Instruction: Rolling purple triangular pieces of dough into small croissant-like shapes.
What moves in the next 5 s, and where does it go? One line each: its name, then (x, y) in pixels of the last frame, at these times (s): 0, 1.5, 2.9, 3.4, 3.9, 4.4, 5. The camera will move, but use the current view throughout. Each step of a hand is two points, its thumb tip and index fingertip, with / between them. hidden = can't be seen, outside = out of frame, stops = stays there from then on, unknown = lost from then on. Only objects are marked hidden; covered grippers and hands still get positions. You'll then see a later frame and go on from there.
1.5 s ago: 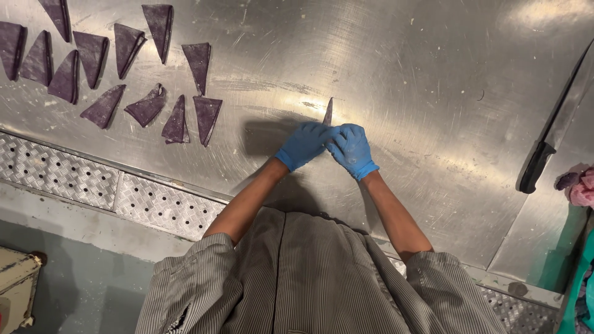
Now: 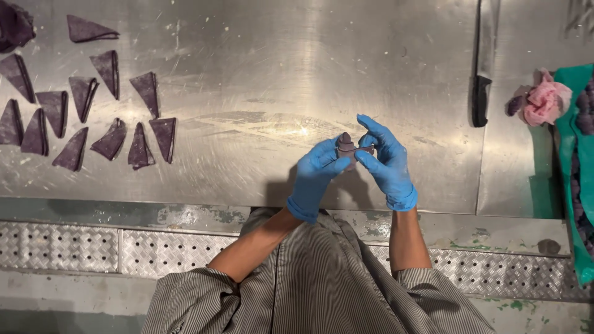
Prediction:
purple dough piece: (346, 149) (416, 175) outside outside hidden hidden hidden
left hand: (343, 160)/(344, 140) (409, 183)/(417, 169) (484, 154)/(484, 131) (446, 170)/(455, 149) (456, 166)/(463, 156) (309, 143)/(303, 134) (208, 102)/(208, 92)
right hand: (356, 156)/(361, 121) (429, 183)/(448, 148) outside outside outside (405, 164)/(406, 163) (367, 164)/(369, 158)

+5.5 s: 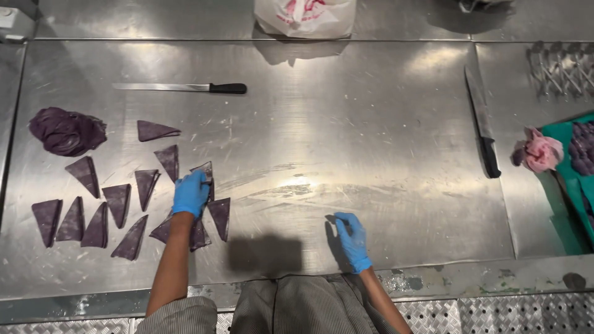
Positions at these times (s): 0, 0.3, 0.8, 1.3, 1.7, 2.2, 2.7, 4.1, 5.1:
purple dough piece: (204, 176) (230, 175) (323, 214) (315, 200) (310, 194) (306, 177) (302, 160) (308, 188) (302, 187)
left hand: (203, 183)/(201, 179) (219, 187)/(219, 177) (322, 243)/(325, 223) (311, 225)/(314, 226) (334, 248)/(324, 216) (336, 247)/(323, 218) (339, 249)/(325, 221) (300, 217)/(301, 216) (302, 225)/(304, 214)
right hand: (338, 220)/(337, 214) (324, 222)/(316, 221) (320, 209)/(311, 213) (315, 201)/(308, 202) (315, 202)/(309, 201) (310, 167)/(304, 170) (307, 130)/(300, 135) (322, 220)/(321, 213) (318, 220)/(316, 213)

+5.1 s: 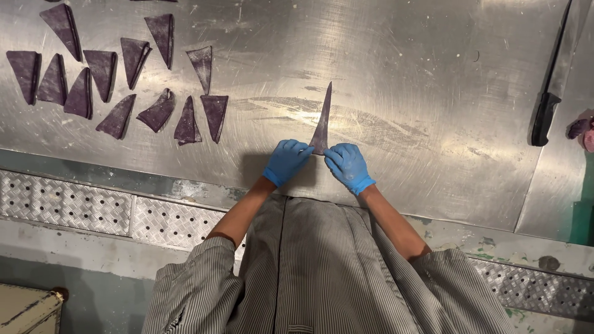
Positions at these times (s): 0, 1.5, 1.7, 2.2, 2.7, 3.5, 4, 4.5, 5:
purple dough piece: (321, 132) (320, 131) (322, 131) (322, 125) (323, 121) (336, 115) (348, 127) (364, 140) (376, 148)
left hand: (307, 159)/(312, 148) (313, 153)/(314, 147) (315, 149)/(317, 140) (319, 144)/(320, 135) (323, 140)/(323, 130) (328, 119)/(329, 112) (344, 130)/(350, 121) (356, 150)/(363, 133) (371, 156)/(377, 134)
right hand: (326, 159)/(326, 151) (320, 155)/(321, 144) (320, 150)/(322, 143) (320, 149)/(321, 136) (321, 143)/(322, 129) (330, 127)/(343, 96) (353, 138)/(357, 102) (371, 147)/(381, 108) (386, 154)/(397, 115)

